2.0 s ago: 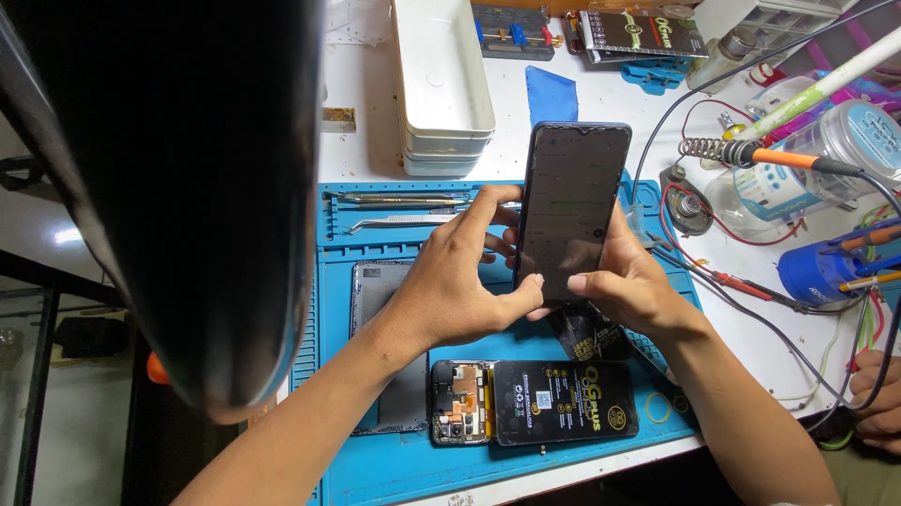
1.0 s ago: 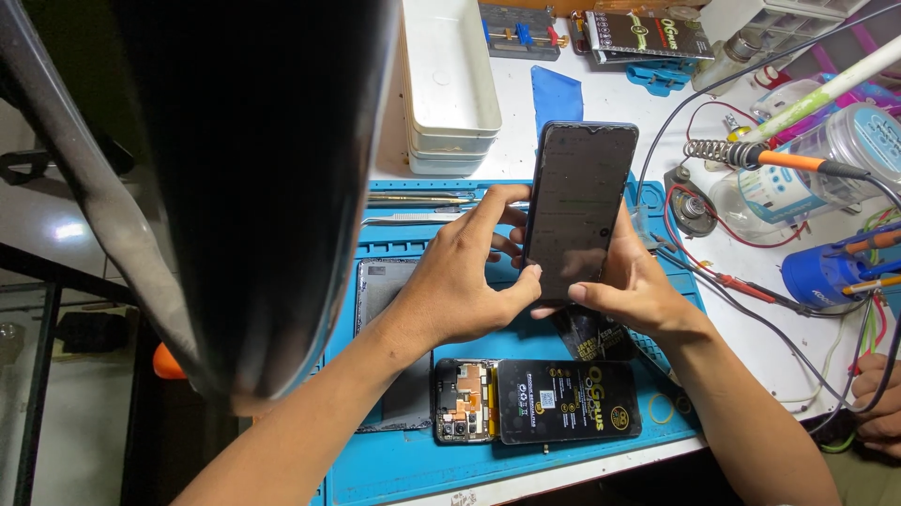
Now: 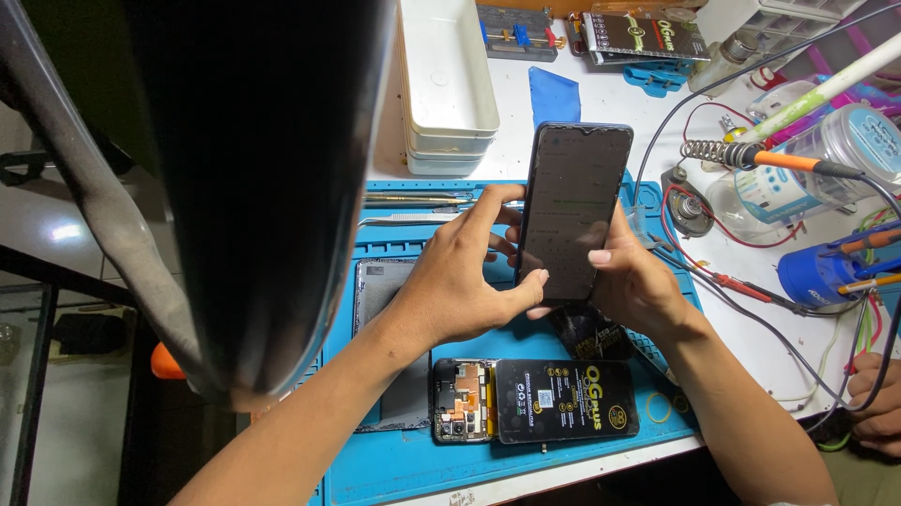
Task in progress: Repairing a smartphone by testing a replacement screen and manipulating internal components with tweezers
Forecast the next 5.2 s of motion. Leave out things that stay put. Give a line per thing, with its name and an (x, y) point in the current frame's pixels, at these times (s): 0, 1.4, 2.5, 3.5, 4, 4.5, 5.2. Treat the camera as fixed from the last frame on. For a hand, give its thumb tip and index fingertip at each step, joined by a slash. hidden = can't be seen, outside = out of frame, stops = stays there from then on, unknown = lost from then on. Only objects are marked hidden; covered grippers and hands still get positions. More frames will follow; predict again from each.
blue-edged smartphone: (573, 212) (565, 213) (563, 216) (552, 235) (533, 239) stops
left hand: (544, 278)/(534, 200) (542, 280)/(530, 194) (529, 280)/(526, 196) (513, 230)/(501, 192) (469, 206)/(499, 223) (436, 334)/(487, 384) (456, 346)/(492, 378)
right hand: (586, 259)/(564, 189) (567, 302)/(566, 187) (565, 303)/(559, 183) (611, 224)/(563, 206) (631, 200)/(611, 167) (567, 263)/(579, 177) (573, 280)/(529, 254)

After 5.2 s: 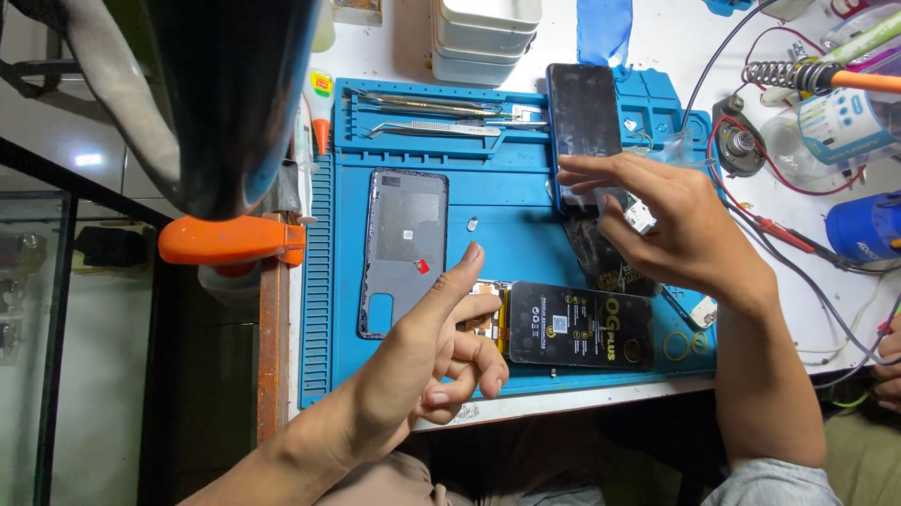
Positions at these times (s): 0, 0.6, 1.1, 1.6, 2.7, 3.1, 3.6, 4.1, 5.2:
replacement screen with orange flex cable: (580, 327) (580, 327) (580, 327) (580, 327) (593, 307) (651, 252) (644, 234) (647, 189) (653, 180)
left hand: (475, 249)/(507, 300) (469, 247)/(506, 301) (476, 272)/(500, 307) (526, 317)/(546, 339) (503, 153)/(530, 185) (573, 54)/(568, 94) (573, 118)/(566, 200) (611, 242)/(590, 242) (644, 253)/(610, 252)
right hand: (606, 200)/(562, 166) (593, 215)/(544, 171) (586, 220)/(543, 183) (577, 226)/(537, 189) (560, 365)/(517, 262) (750, 194)/(630, 98) (734, 156)/(618, 101) (744, 120)/(619, 105) (654, 217)/(645, 182)

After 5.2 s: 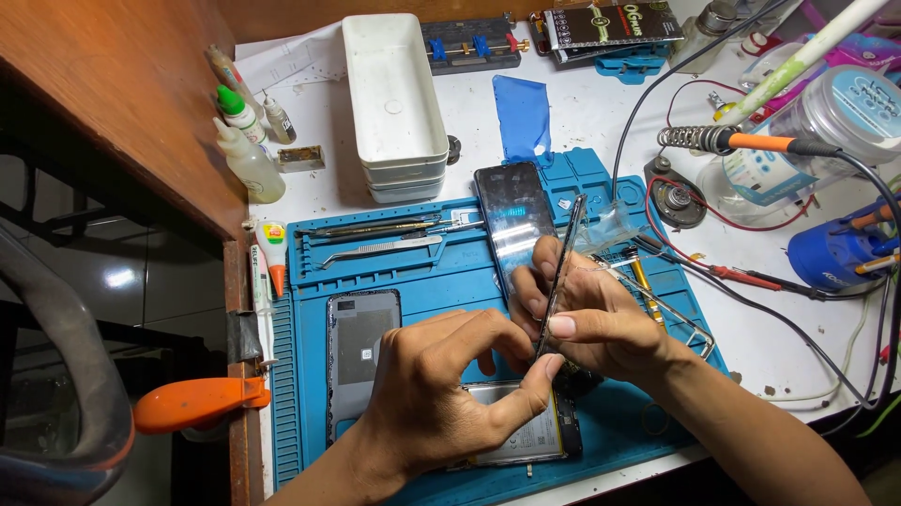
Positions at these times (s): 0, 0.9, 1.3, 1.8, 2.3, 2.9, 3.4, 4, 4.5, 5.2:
replacement screen with orange flex cable: (560, 281) (542, 302) (535, 299) (545, 312) (543, 317) (537, 321) (501, 355) (496, 357) (484, 311) (477, 276)
left hand: (554, 360)/(519, 367) (548, 349)/(509, 364) (527, 332)/(498, 341) (525, 333)/(496, 335) (523, 333)/(495, 334) (520, 337)/(501, 334) (515, 356)/(515, 338) (520, 352)/(518, 344) (520, 337)/(516, 272) (492, 312)/(492, 263)
right hand: (559, 322)/(554, 283) (544, 350)/(541, 310) (525, 362)/(514, 315) (519, 353)/(531, 321) (520, 357)/(528, 319) (510, 363)/(531, 325) (495, 379)/(506, 345) (492, 385)/(505, 349) (498, 340)/(508, 306) (538, 274)/(533, 211)

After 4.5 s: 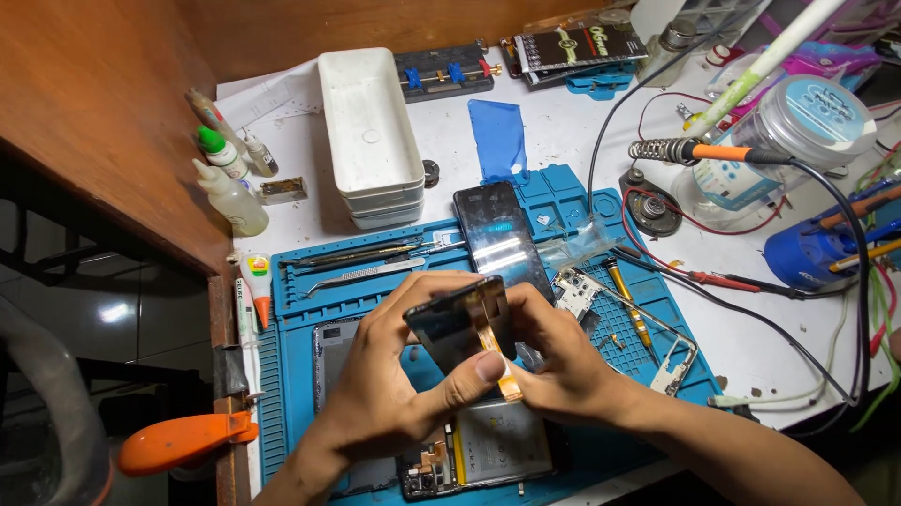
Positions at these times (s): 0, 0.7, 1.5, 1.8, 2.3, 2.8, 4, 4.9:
replacement screen with orange flex cable: (462, 332) (455, 297) (454, 324) (428, 311) (405, 306) (339, 310) (293, 287) (296, 290)
curved metal tweezers: (366, 273) (366, 273) (366, 273) (366, 273) (366, 273) (472, 183) (487, 309) (487, 307)
left hand: (493, 357)/(489, 292) (472, 331)/(471, 283) (491, 349)/(471, 277) (458, 299)/(443, 264) (443, 298)/(426, 262) (371, 295)/(325, 235) (341, 283)/(298, 250) (345, 283)/(311, 257)
right hand: (481, 358)/(489, 324) (515, 291)/(508, 230) (488, 288)/(486, 270) (453, 295)/(434, 270) (422, 254)/(419, 255) (499, 220)/(506, 193) (516, 328)/(511, 305) (518, 323)/(512, 299)

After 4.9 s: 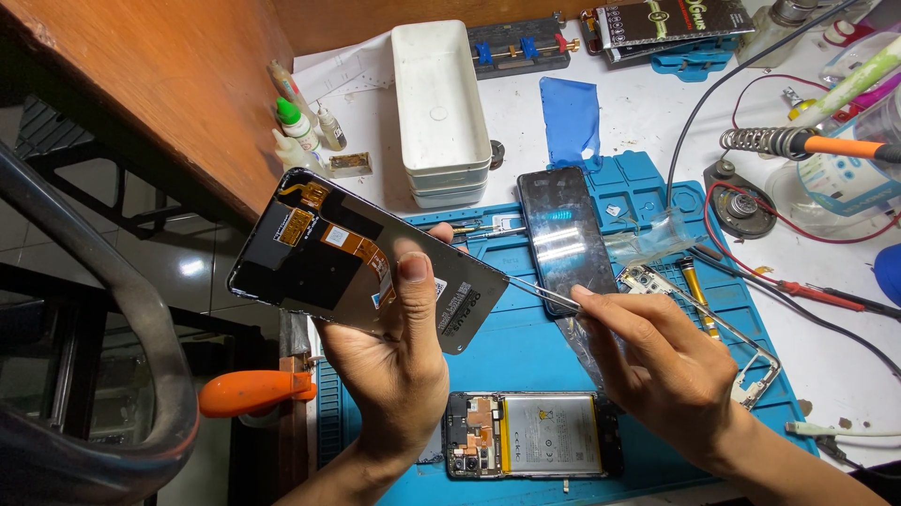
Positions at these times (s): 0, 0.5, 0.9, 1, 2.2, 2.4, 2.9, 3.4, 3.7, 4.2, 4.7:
replacement screen with orange flex cable: (370, 264) (371, 265) (370, 265) (371, 264) (390, 270) (392, 270) (449, 290) (464, 302) (464, 302) (453, 292) (460, 281)
curved metal tweezers: (555, 298) (555, 296) (555, 296) (555, 295) (589, 315) (607, 309) (624, 318) (624, 329) (624, 332) (640, 320) (647, 326)
left hand: (417, 261)/(387, 233) (418, 263)/(389, 229) (417, 265)/(391, 231) (417, 264)/(405, 241) (425, 265)/(397, 229) (426, 262)/(412, 237) (506, 315)/(505, 283) (519, 320)/(524, 299) (522, 321)/(521, 300) (509, 314)/(504, 286) (482, 264)/(484, 251)
right hand: (585, 318)/(582, 293) (588, 314)/(582, 294) (587, 317)/(583, 295) (589, 317)/(581, 294) (613, 338)/(592, 304) (617, 325)/(629, 303) (570, 343)/(561, 327) (566, 345)/(568, 340) (572, 344)/(567, 339) (594, 327)/(580, 327) (589, 333)/(573, 327)

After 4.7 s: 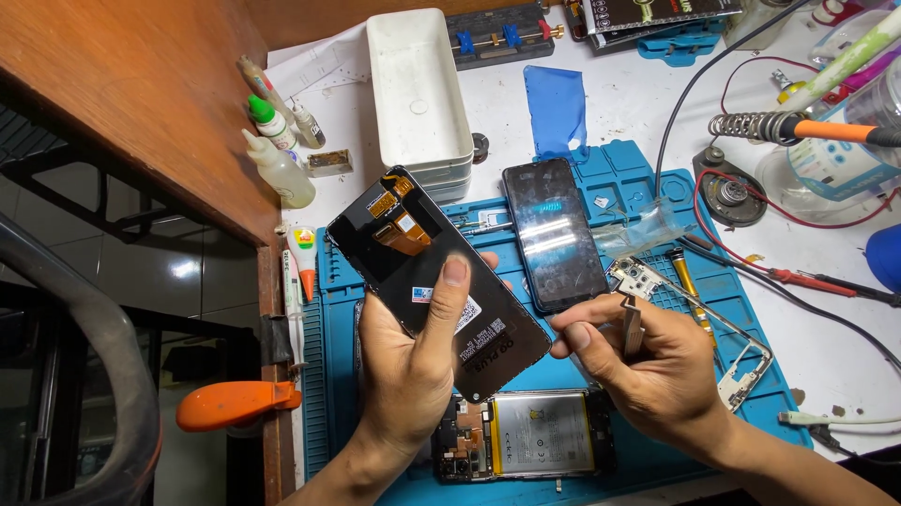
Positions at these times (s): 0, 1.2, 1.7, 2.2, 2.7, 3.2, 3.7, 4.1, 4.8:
replacement screen with orange flex cable: (438, 284) (442, 301) (440, 300) (452, 305) (443, 303) stops
curved metal tweezers: (631, 326) (607, 328) (608, 330) (602, 332) (607, 332) (607, 334) (605, 336) stops
left hand: (460, 266)/(463, 251) (495, 319)/(501, 304) (492, 322)/(494, 307) (507, 330)/(509, 303) (500, 328)/(503, 303) (492, 325)/(498, 304) stops
right hand: (574, 332)/(559, 325) (550, 348)/(553, 344) (555, 347)/(554, 345) (558, 344)/(559, 342) (555, 349)/(555, 341) (558, 350)/(553, 340) (558, 347)/(558, 339) (554, 345)/(556, 340) (550, 346)/(552, 336)

